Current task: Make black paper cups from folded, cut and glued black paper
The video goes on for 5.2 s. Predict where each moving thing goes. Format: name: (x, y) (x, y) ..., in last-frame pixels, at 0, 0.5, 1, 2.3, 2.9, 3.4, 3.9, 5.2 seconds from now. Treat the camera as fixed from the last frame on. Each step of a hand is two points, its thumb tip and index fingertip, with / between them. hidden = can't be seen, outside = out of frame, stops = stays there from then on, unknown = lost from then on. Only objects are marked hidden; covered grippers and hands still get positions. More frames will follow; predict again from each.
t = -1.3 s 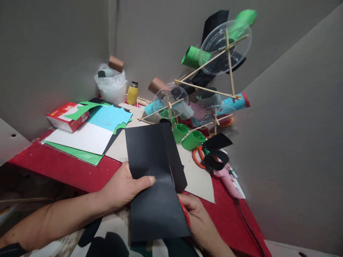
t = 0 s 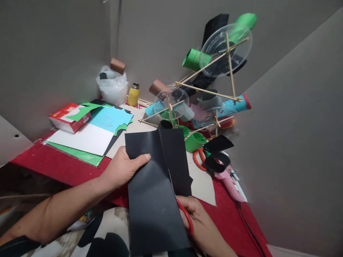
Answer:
red-handled scissors: (179, 203) (180, 207) (181, 208) (181, 199) (181, 199) (179, 193) (179, 190) (173, 172)
large black paper sheet: (165, 182) (165, 182) (166, 183) (182, 168) (184, 166) (185, 164) (185, 162) (185, 154)
narrow black paper strip: hidden hidden hidden (153, 203) (154, 204) (154, 203) (154, 203) (149, 180)
left hand: (152, 154)/(149, 147) (152, 153)/(147, 146) (154, 155)/(152, 151) (159, 166)/(155, 166) (161, 169)/(158, 169) (161, 170)/(158, 169) (159, 171)/(157, 169) (158, 170)/(157, 164)
right hand: (169, 214)/(172, 226) (170, 209)/(171, 227) (170, 209)/(172, 226) (169, 203)/(168, 215) (169, 202)/(166, 213) (170, 196)/(166, 208) (168, 195)/(171, 208) (161, 176)/(164, 186)

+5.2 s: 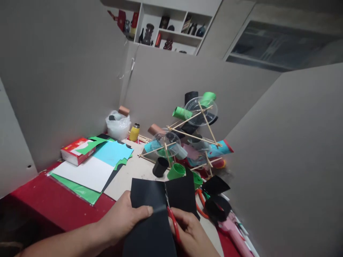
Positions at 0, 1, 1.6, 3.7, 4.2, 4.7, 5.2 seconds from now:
red-handled scissors: (171, 216) (184, 198) (178, 200) (208, 201) (216, 199) (206, 196) (180, 214)
large black paper sheet: (182, 196) (165, 200) (165, 200) (165, 200) (178, 205) (155, 160) (157, 170)
narrow black paper strip: (149, 221) (135, 195) (110, 184) (101, 165) stops
left hand: (156, 210)/(156, 205) (137, 167)/(137, 165) (128, 170)/(128, 154) unknown
right hand: (160, 220)/(163, 234) (177, 195)/(184, 211) (170, 201)/(173, 213) (203, 195)/(199, 201) (211, 193)/(217, 194) (201, 194)/(203, 203) (189, 224)/(190, 224)

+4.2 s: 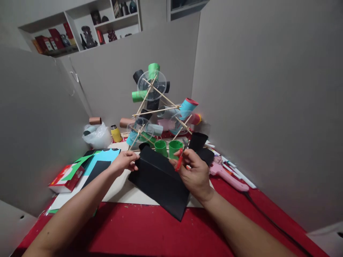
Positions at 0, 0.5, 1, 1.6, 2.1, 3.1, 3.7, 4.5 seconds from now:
red-handled scissors: (180, 161) (177, 162) (174, 187) (176, 179) stops
large black paper sheet: (160, 182) (122, 156) (130, 163) (147, 197) (148, 199) (159, 204) (154, 202) (145, 203)
left hand: (143, 156)/(136, 160) (91, 162)/(90, 165) (105, 179)/(103, 185) (120, 213)/(122, 213) (122, 197)/(120, 192) (144, 229)/(155, 197) (145, 229)/(153, 197) (133, 195)/(132, 184)
right hand: (170, 160)/(176, 157) (169, 163)/(176, 169) (181, 191)/(182, 191) (163, 205)/(160, 208) (165, 191)/(164, 176) (183, 181)/(180, 178) (146, 212)/(144, 187) (155, 207)/(153, 179)

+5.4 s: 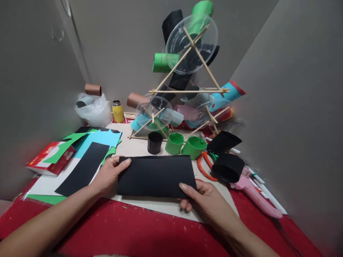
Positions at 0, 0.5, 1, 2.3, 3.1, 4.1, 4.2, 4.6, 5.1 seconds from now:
large black paper sheet: (156, 177) (163, 170) (189, 180) (190, 176) (179, 173) (174, 164) (188, 154) (170, 181) (143, 172)
left hand: (133, 160)/(133, 165) (141, 178)/(139, 197) (162, 197)/(162, 215) (154, 191)/(151, 211) (155, 191)/(155, 213) (148, 184)/(146, 198) (144, 178)/(143, 191) (131, 158)/(139, 162) (137, 170)/(145, 168)
right hand: (179, 183)/(179, 192) (186, 180)/(187, 198) (163, 194)/(164, 217) (183, 182)/(179, 208) (178, 185)/(173, 207) (207, 169)/(199, 182) (219, 166)/(212, 177) (204, 172)/(204, 188) (165, 185)/(164, 204)

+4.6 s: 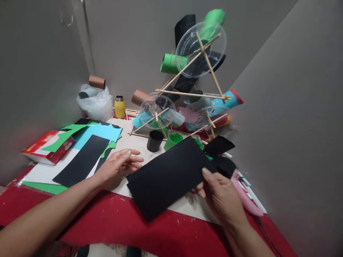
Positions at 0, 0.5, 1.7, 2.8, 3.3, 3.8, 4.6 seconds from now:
large black paper sheet: (169, 176) (145, 166) (156, 178) (163, 199) (138, 162) (131, 155) (127, 152)
left hand: (134, 152)/(140, 156) (139, 163)/(145, 163) (151, 179)/(156, 192) (157, 194)/(157, 208) (134, 158)/(138, 164) (123, 150)/(131, 154) (115, 148)/(126, 154)
right hand: (202, 169)/(200, 184) (166, 179)/(162, 197) (171, 174)/(181, 193) (186, 162)/(185, 181) (174, 174)/(177, 184) (192, 184)/(188, 181) (190, 187)/(191, 192)

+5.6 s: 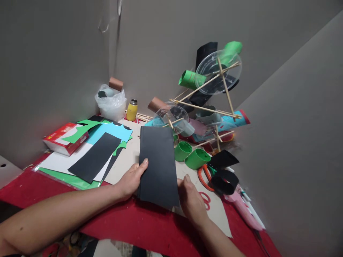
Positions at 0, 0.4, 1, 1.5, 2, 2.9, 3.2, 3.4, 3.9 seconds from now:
large black paper sheet: (158, 166) (161, 172) (162, 174) (177, 215) (177, 221) (170, 194) (167, 182) (161, 175) (152, 163)
left hand: (149, 159)/(153, 176) (152, 163)/(157, 174) (159, 173)/(164, 174) (166, 163)/(169, 158) (182, 195)/(171, 200) (145, 143)/(150, 159) (147, 156)/(156, 170) (159, 171)/(160, 176) (149, 160)/(151, 158)
right hand: (183, 174)/(169, 196) (174, 177)/(175, 199) (178, 171)/(166, 190) (176, 197)/(195, 207) (175, 201)/(195, 209) (177, 180)/(185, 199) unknown

